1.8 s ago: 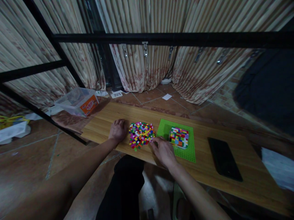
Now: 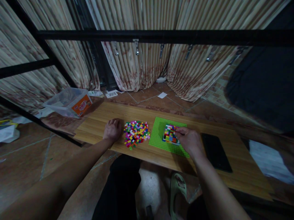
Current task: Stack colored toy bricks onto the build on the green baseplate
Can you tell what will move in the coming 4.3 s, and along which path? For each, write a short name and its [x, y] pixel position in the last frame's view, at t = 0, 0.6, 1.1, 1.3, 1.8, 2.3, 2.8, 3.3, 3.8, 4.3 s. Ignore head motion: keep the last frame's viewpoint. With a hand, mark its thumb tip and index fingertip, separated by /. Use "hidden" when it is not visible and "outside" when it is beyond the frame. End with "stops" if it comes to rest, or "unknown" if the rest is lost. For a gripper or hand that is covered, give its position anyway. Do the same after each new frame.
light pink brick: [149, 137] [149, 137] [149, 137] [149, 137] [147, 138] [145, 139] [146, 140] [148, 138] [178, 132] [174, 133]
right hand: [176, 133]/[175, 132] [176, 132]/[176, 132] [177, 132]/[177, 133] [171, 131]/[169, 132] [148, 141]/[146, 141] [146, 140]/[146, 142] [147, 143]/[147, 144] [150, 140]/[147, 142] [178, 133]/[175, 134] [175, 134]/[173, 134]

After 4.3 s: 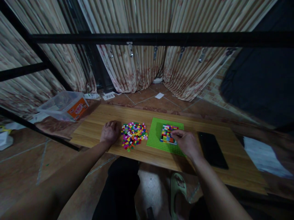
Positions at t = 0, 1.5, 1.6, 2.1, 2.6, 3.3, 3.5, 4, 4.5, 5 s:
bright pink brick: hidden hidden hidden hidden [146, 138] [161, 133] [175, 131] [175, 133] stops
right hand: [172, 134]/[170, 134] [171, 134]/[172, 133] [171, 134]/[172, 133] [154, 138]/[152, 140] [146, 138]/[147, 140] [161, 134]/[160, 133] [173, 132]/[173, 130] [176, 133]/[173, 134] stops

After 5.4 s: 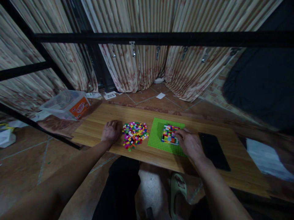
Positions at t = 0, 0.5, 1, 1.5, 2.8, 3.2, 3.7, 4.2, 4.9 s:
right hand: [177, 134]/[174, 136] [175, 135]/[174, 135] [176, 135]/[173, 135] [176, 135]/[173, 136] [177, 134]/[174, 135] [177, 134]/[174, 135] [176, 133]/[174, 133] [176, 132]/[177, 132] [180, 129]/[181, 129]

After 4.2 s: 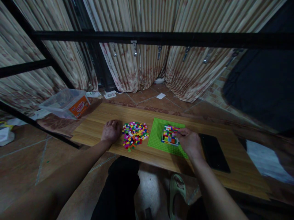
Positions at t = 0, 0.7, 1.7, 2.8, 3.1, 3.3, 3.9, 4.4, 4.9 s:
small orange brick: hidden hidden hidden [143, 140] [144, 139] [146, 136] [181, 133] [177, 135] [176, 134]
right hand: [176, 133]/[177, 133] [180, 130]/[181, 130] [144, 140]/[141, 141] [147, 142]/[143, 145] [146, 140]/[143, 142] [148, 138]/[144, 139] [181, 135]/[180, 134] [177, 136]/[175, 136] [176, 135]/[174, 136]

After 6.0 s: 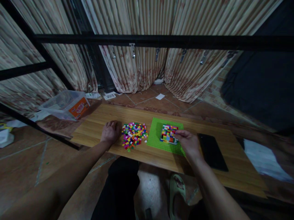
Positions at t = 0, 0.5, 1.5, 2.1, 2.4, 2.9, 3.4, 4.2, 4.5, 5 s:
small off-white brick: [146, 141] [146, 141] [175, 130] [174, 132] [175, 132] [175, 132] hidden hidden hidden hidden
small yellow brick: hidden hidden hidden hidden hidden hidden hidden hidden [146, 134] [172, 128]
right hand: [174, 133]/[176, 133] [150, 141]/[146, 140] [175, 131]/[173, 131] [175, 133]/[175, 133] [174, 133]/[175, 132] [172, 133]/[176, 132] [183, 126]/[185, 127] [148, 137]/[144, 136] [148, 136]/[144, 137] [173, 129]/[171, 128]

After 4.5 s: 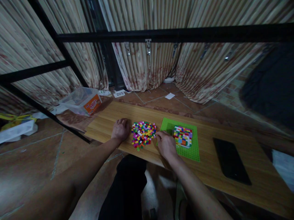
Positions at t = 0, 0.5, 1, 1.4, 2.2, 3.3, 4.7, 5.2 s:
small yellow brick: [156, 134] [186, 129] [192, 134] [189, 134] [192, 134] [189, 134] hidden hidden
small pink brick: hidden hidden hidden hidden hidden hidden [153, 135] [174, 132]
right hand: [158, 136]/[154, 136] [187, 131]/[184, 130] [192, 136]/[190, 135] [190, 137]/[188, 135] [190, 134]/[191, 134] [189, 134]/[189, 134] [155, 137]/[151, 138] [174, 133]/[171, 132]

